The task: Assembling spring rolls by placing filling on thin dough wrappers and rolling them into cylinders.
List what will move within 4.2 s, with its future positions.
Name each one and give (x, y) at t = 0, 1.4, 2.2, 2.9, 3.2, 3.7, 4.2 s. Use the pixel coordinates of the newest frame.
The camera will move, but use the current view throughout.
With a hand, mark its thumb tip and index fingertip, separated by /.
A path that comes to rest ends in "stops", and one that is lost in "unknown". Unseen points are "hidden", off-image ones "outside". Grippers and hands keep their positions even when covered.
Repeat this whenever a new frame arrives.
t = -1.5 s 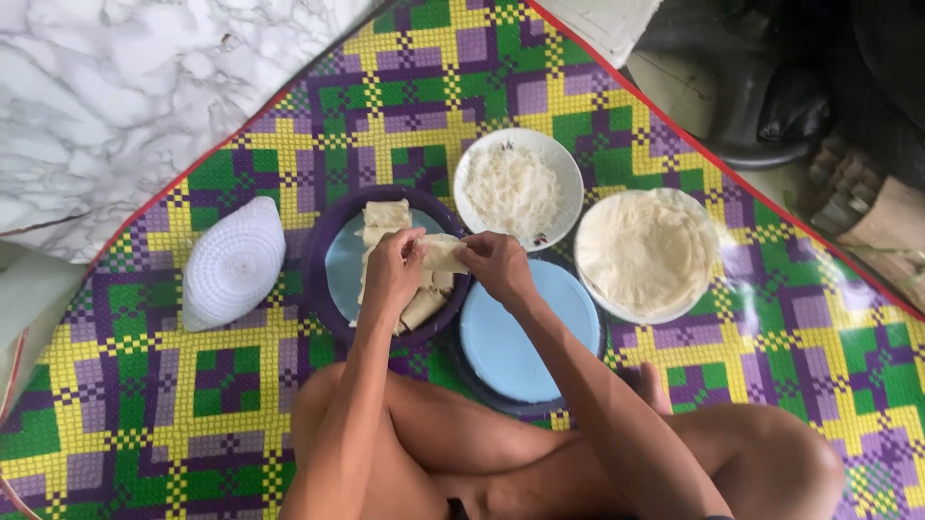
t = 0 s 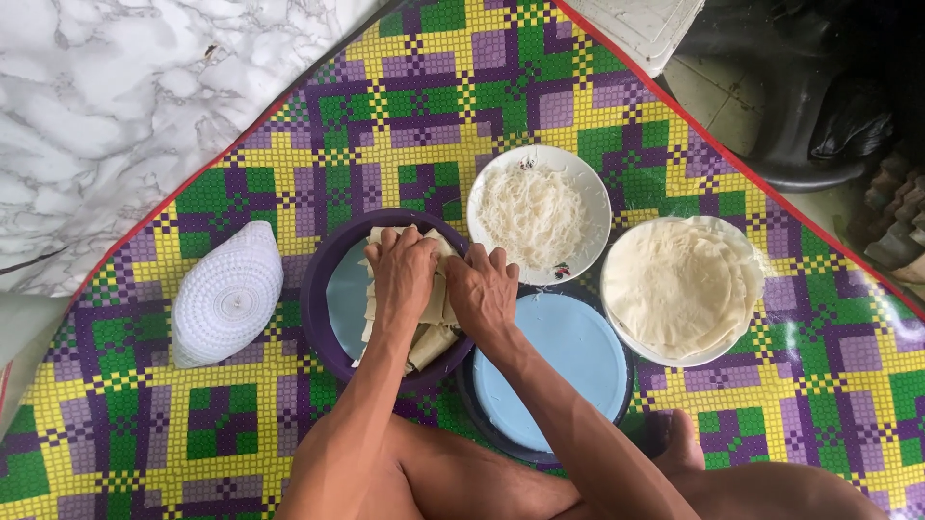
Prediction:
folded spring roll: (439, 247) (344, 334) stops
purple tray with blue base: (386, 299) (402, 293) (379, 304) (395, 291) (390, 298) (400, 293) (403, 310)
left hand: (438, 256)/(435, 250) (436, 351)/(435, 354) (462, 343)/(449, 334) (438, 355)/(435, 349) (458, 344)/(452, 337) (452, 353)/(448, 338) (458, 351)/(457, 328)
right hand: (451, 266)/(458, 277) (488, 342)/(482, 326) (482, 324)/(468, 304) (498, 326)/(481, 307) (502, 326)/(488, 307) (530, 340)/(516, 319) (544, 369)/(528, 339)

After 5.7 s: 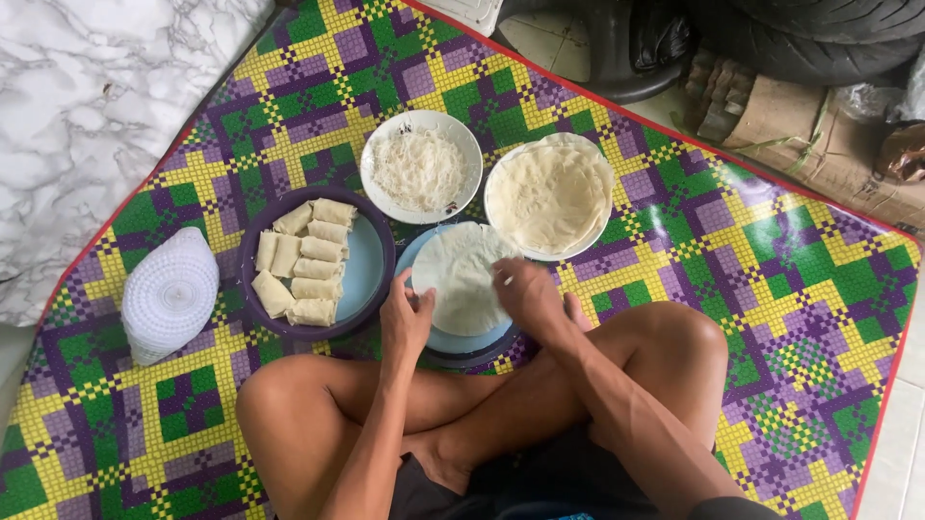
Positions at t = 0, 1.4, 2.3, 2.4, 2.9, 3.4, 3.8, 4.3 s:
left hand: (429, 290)/(407, 273) (409, 293)/(393, 274) (408, 297)/(395, 279) (407, 297)/(395, 279) (406, 299)/(395, 279) (406, 293)/(391, 276) (431, 293)/(426, 294) (401, 299)/(384, 281)
right hand: (500, 278)/(491, 269) (511, 264)/(514, 241) (510, 264)/(509, 239) (509, 263)/(509, 239) (505, 264)/(502, 238) (510, 249)/(506, 226) (475, 289)/(466, 267) (517, 259)/(511, 243)

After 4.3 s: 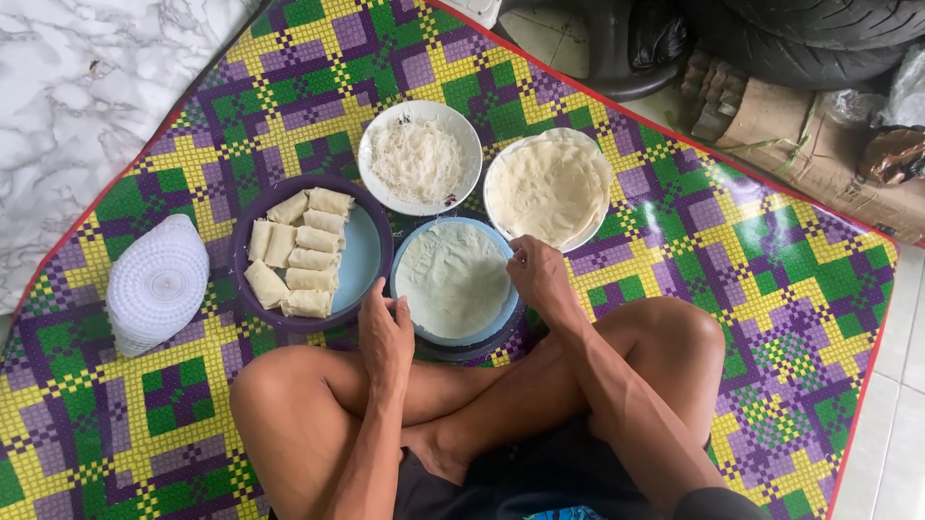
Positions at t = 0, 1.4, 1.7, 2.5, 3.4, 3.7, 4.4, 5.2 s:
pinch of white shredded filling: hidden hidden (436, 191) (428, 199) (437, 205) (436, 202) (450, 257) (453, 304)
left hand: (400, 300)/(382, 281) (427, 247)/(426, 233) (420, 216)/(421, 207) (418, 206)/(420, 200) (431, 207)/(429, 202) (426, 206)/(425, 199) (424, 279)/(426, 281) (451, 315)/(444, 302)
right hand: (515, 261)/(509, 245) (466, 225)/(460, 213) (441, 203)/(443, 197) (436, 196)/(442, 204) (443, 209)/(450, 214) (442, 203)/(447, 207) (454, 259)/(450, 259) (476, 298)/(462, 295)

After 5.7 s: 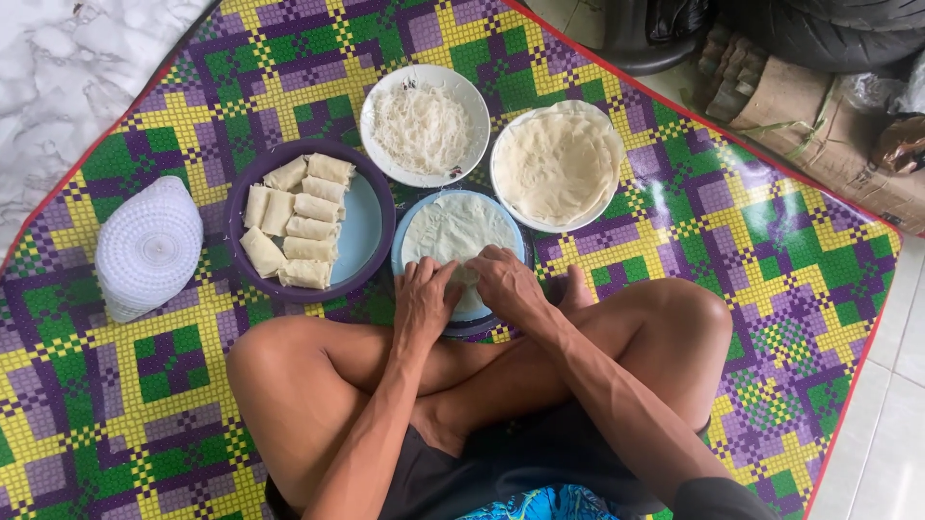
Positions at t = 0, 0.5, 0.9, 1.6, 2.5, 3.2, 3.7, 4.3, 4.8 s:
pinch of white shredded filling: hidden hidden hidden hidden hidden hidden hidden (437, 176) (452, 162)
left hand: (466, 284)/(455, 271) (461, 286)/(455, 279) (461, 286)/(452, 272) (459, 281)/(451, 276) (461, 267)/(454, 275) (445, 241)/(440, 239) (423, 177)/(421, 172) (424, 172)/(423, 169) (423, 187)/(426, 183)
right hand: (482, 275)/(471, 271) (483, 273)/(473, 265) (475, 277)/(477, 274) (477, 269)/(467, 267) (492, 259)/(479, 255) (492, 260)/(490, 251) (437, 170)/(439, 159) (444, 174)/(446, 178) (453, 157)/(449, 156)

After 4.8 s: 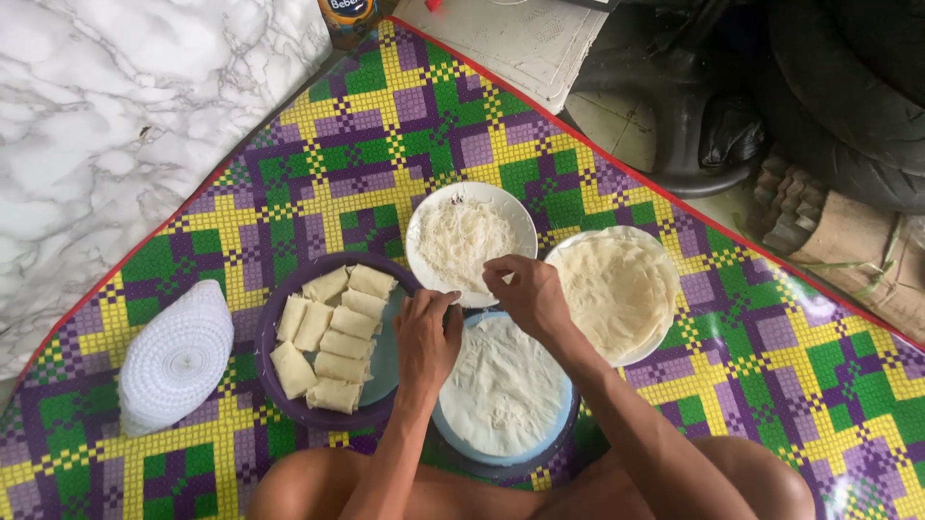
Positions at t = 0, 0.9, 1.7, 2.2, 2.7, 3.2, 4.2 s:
pinch of white shredded filling: (488, 277) (489, 398) (483, 398) (490, 396) (489, 399) (483, 399) (491, 398)
left hand: (457, 306)/(460, 298) (470, 402)/(472, 396) (471, 403)/(473, 389) (483, 406)/(470, 393) (481, 401)/(471, 395) (490, 405)/(473, 391) (477, 401)/(477, 391)
right hand: (491, 273)/(485, 270) (508, 396)/(492, 390) (490, 394)/(492, 389) (505, 388)/(506, 387) (495, 385)/(497, 385) (497, 395)/(499, 390) (509, 390)/(501, 380)

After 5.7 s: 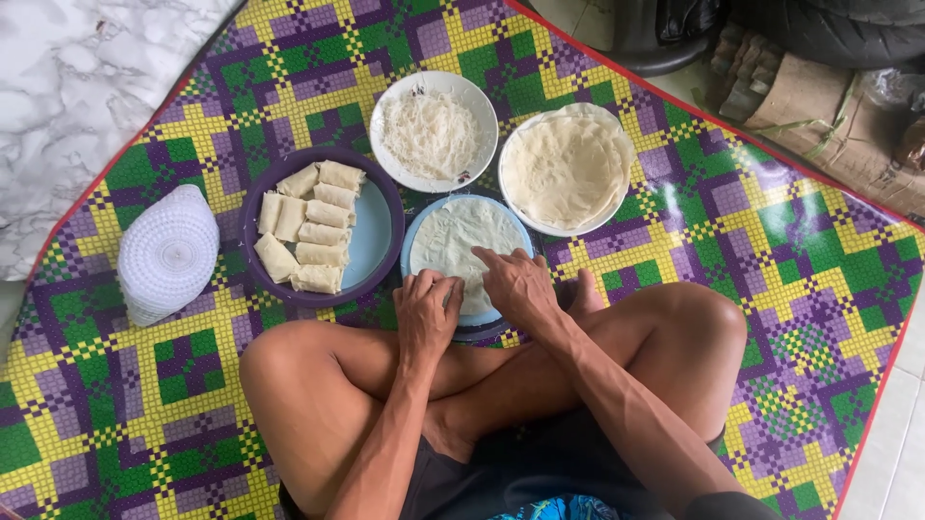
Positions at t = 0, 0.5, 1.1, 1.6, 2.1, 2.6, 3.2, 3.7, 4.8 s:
pinch of white shredded filling: hidden hidden hidden hidden (434, 175) (432, 177) (448, 165) (462, 271) (458, 279)
left hand: (462, 281)/(457, 284) (460, 276)/(456, 263) (428, 187)/(425, 178) (416, 172)/(414, 168) (419, 171)/(418, 167) (421, 175)/(422, 168) (416, 176)/(417, 168) (438, 282)/(437, 273) (463, 293)/(455, 277)
right hand: (493, 276)/(477, 253) (485, 265)/(480, 254) (469, 176)/(461, 173) (430, 174)/(433, 166) (432, 171)/(441, 167) (437, 174)/(442, 175) (443, 157)/(442, 156) (467, 269)/(460, 269) (478, 276)/(466, 271)

